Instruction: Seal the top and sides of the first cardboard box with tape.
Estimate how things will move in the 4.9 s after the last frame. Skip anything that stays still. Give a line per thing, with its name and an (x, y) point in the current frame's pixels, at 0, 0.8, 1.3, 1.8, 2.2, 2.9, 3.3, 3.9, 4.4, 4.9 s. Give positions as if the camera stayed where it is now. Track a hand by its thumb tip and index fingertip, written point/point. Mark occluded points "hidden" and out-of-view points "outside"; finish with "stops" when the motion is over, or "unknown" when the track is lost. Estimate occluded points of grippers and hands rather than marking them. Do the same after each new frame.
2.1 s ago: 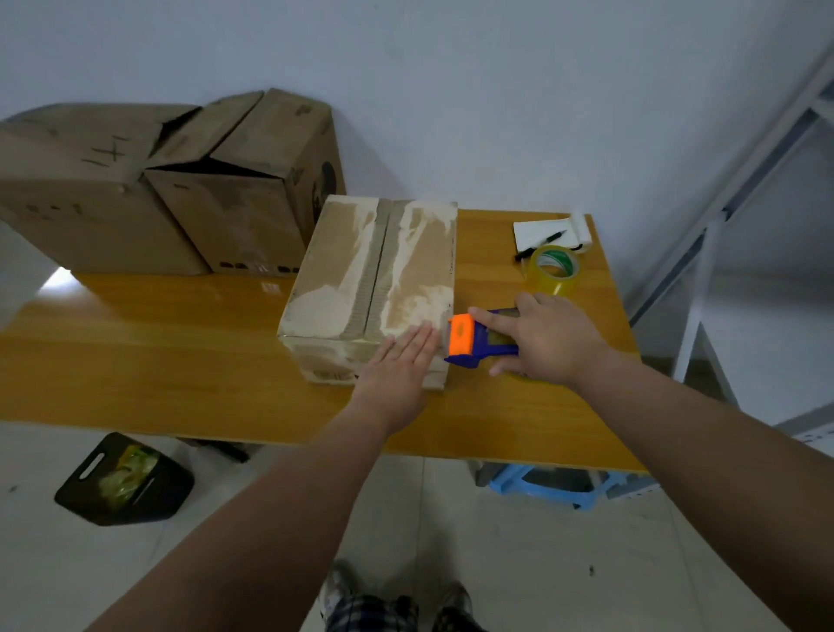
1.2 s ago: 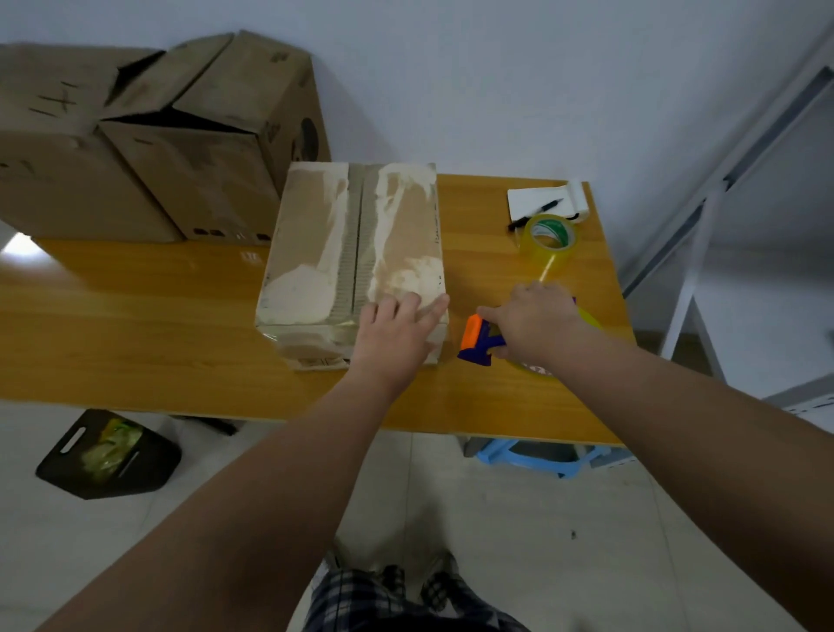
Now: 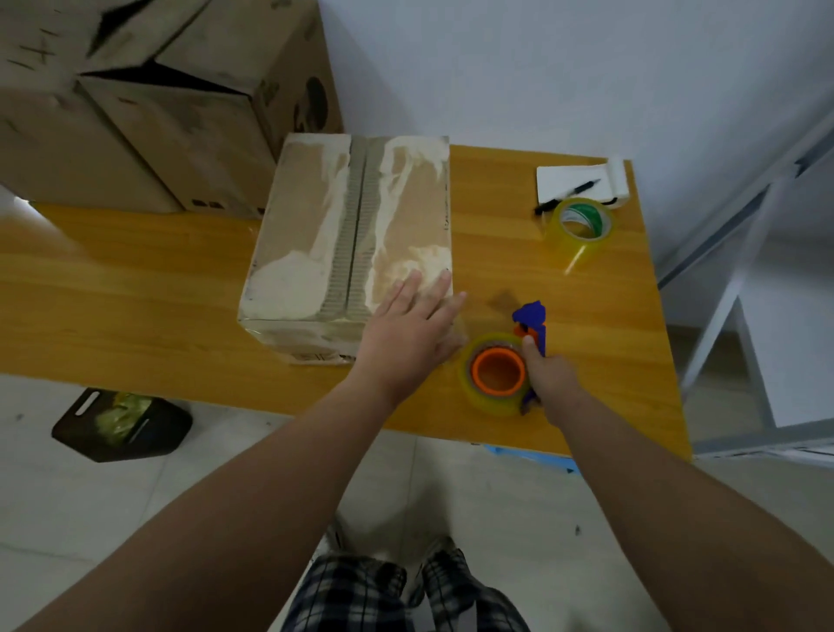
left hand: (461, 335)/(460, 284) (454, 366)/(466, 289) (398, 349)/(387, 274) (399, 351)/(384, 275) (397, 349)/(384, 272) (391, 358)/(384, 277) (360, 344)/(366, 281) (276, 304)/(298, 259) (278, 338)/(288, 266) (369, 315)/(377, 263)
right hand: (525, 335)/(533, 369) (482, 325)/(501, 317) (456, 332)/(475, 324) (430, 371)/(454, 306) (461, 344)/(449, 338) (427, 337)/(457, 349) (407, 340)/(401, 254) (264, 300)/(291, 245) (305, 329)/(306, 261) (396, 318)/(395, 270)

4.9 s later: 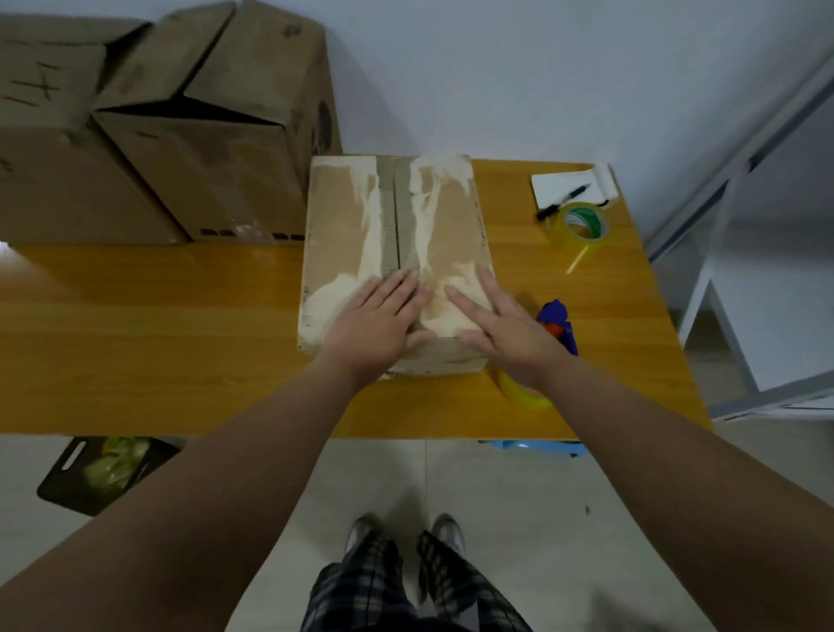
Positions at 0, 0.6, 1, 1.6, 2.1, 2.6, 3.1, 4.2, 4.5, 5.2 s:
small cardboard box with torn white patches: (396, 258) (396, 258) (396, 258) (397, 263) (434, 272) (394, 327) (373, 278) (407, 249) stops
blue and orange tape dispenser with tape roll: (543, 353) (543, 353) (543, 353) (543, 353) (543, 353) (543, 353) (543, 353) (560, 339) (504, 331) (380, 358)
left hand: (434, 330)/(428, 279) (491, 334)/(481, 273) (504, 319)/(493, 268) (378, 345)/(364, 286) (422, 387)/(413, 341) (344, 324)/(317, 285) (377, 384)/(373, 332) (490, 265)/(503, 311) (492, 265)/(487, 315) (331, 299)/(327, 320)
right hand: (457, 330)/(448, 285) (475, 347)/(482, 278) (503, 300)/(472, 295) (487, 300)/(474, 306) (497, 306)/(522, 314) (481, 347)/(489, 337) (441, 309)/(456, 280) (567, 351)/(573, 300) (518, 344)/(519, 286) (381, 381)/(381, 276)

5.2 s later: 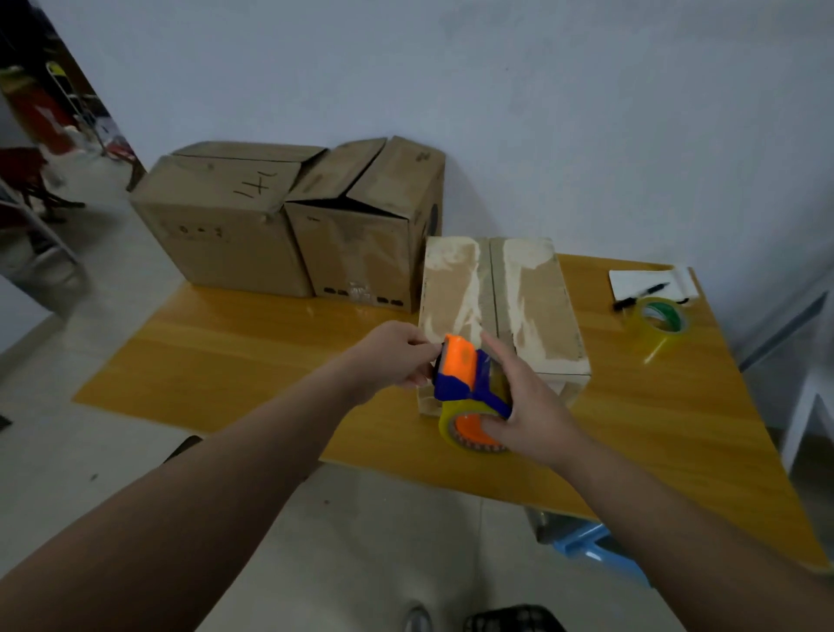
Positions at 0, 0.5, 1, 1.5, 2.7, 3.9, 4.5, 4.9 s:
blue and orange tape dispenser with tape roll: (472, 395) (490, 378) (502, 364) (488, 358) stops
left hand: (438, 342)/(433, 358) (402, 346)/(400, 357) (384, 350)/(364, 362) (379, 354)/(360, 367) (388, 358)/(409, 362) (427, 394)/(436, 328) (430, 391)/(436, 335) (427, 397)/(421, 384)
right hand: (468, 417)/(481, 329) (474, 410)/(473, 329) (488, 371)/(462, 324) (469, 361)/(449, 319) stops

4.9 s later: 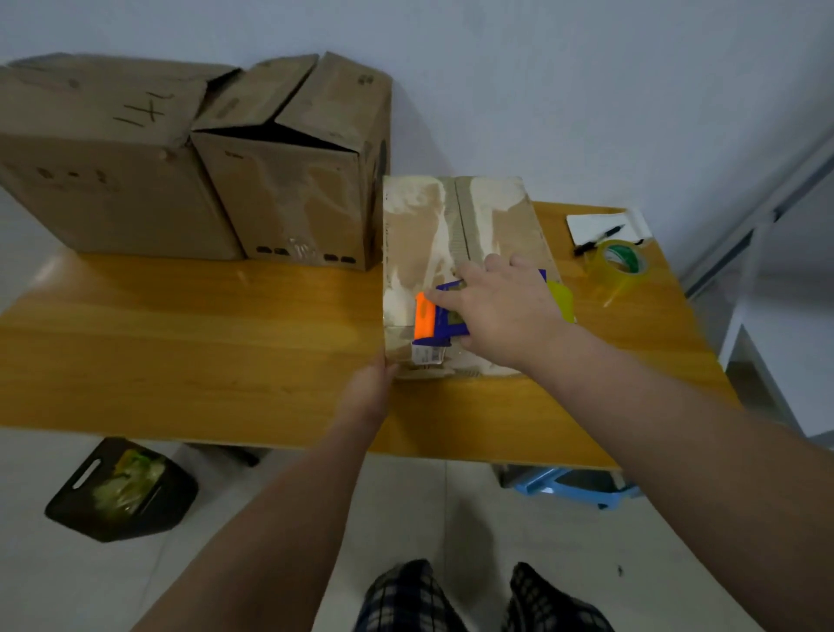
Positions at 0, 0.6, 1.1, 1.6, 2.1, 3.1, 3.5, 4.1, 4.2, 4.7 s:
blue and orange tape dispenser with tape roll: (472, 313) (475, 310) (552, 308) (551, 311) (622, 299) (606, 314) (604, 313) (675, 311) (673, 315) (699, 321)
left hand: (397, 362)/(387, 348) (402, 346)/(406, 290) (408, 339)/(404, 293) (470, 354)/(462, 291) (483, 360)/(465, 291) (551, 358)/(524, 295) (545, 352)/(534, 292) (570, 355)/(561, 295) (568, 353)/(557, 292) (577, 332)/(569, 286)
right hand: (451, 323)/(423, 276) (451, 323)/(421, 272) (530, 323)/(498, 280) (530, 319)/(500, 279) (611, 324)/(580, 261) (598, 327)/(568, 279) (601, 331)/(568, 276) (678, 330)/(652, 272) (676, 333)/(650, 278) (715, 348)/(685, 285)

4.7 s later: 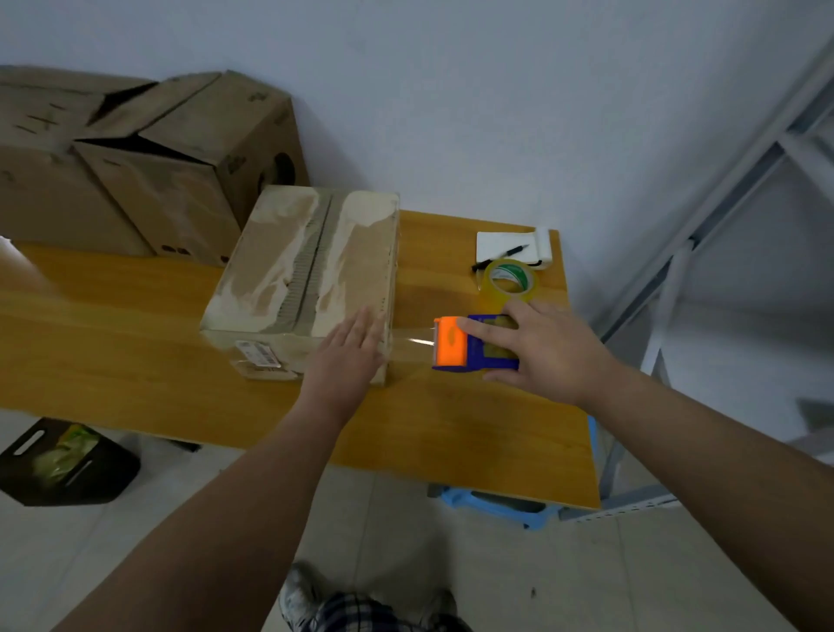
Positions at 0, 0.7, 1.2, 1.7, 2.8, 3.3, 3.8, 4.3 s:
blue and orange tape dispenser with tape roll: (485, 344) (455, 371) (483, 401) (445, 388) stops
left hand: (385, 346)/(380, 301) (374, 343)/(378, 302) (387, 346)/(378, 301) (395, 347)/(377, 306) (345, 372)/(344, 314) (343, 361)/(346, 309) (340, 361)/(348, 310) (337, 360)/(349, 308)
right hand: (481, 371)/(460, 308) (427, 372)/(425, 355) (453, 384)/(462, 369) (458, 360)/(455, 385) (389, 353)/(408, 349) (394, 353)/(386, 323) (401, 358)/(386, 344) (367, 338)/(389, 356)

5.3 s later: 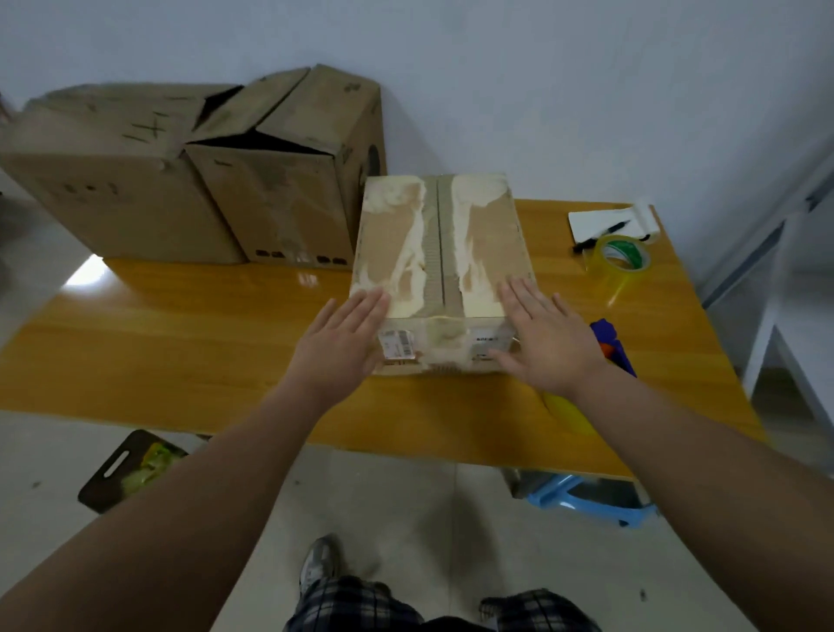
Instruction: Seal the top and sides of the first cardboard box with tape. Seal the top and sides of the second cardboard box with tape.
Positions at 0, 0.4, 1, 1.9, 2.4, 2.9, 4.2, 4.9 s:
small cardboard box with torn white patches: (440, 265) (440, 265) (440, 265) (440, 265) (440, 265) (441, 250) (469, 170) (461, 136)
left hand: (383, 345)/(382, 289) (379, 295)/(391, 265) (384, 345)/(391, 275) (462, 337)/(458, 268) (522, 330)/(516, 269) (400, 307)/(406, 262) (448, 203)/(464, 167) (331, 137)/(329, 110)
right hand: (486, 343)/(504, 278) (389, 287)/(395, 254) (401, 329)/(405, 271) (493, 334)/(498, 267) (521, 283)/(522, 262) (529, 281)/(522, 286) (537, 167)/(551, 192) (352, 117)/(364, 104)

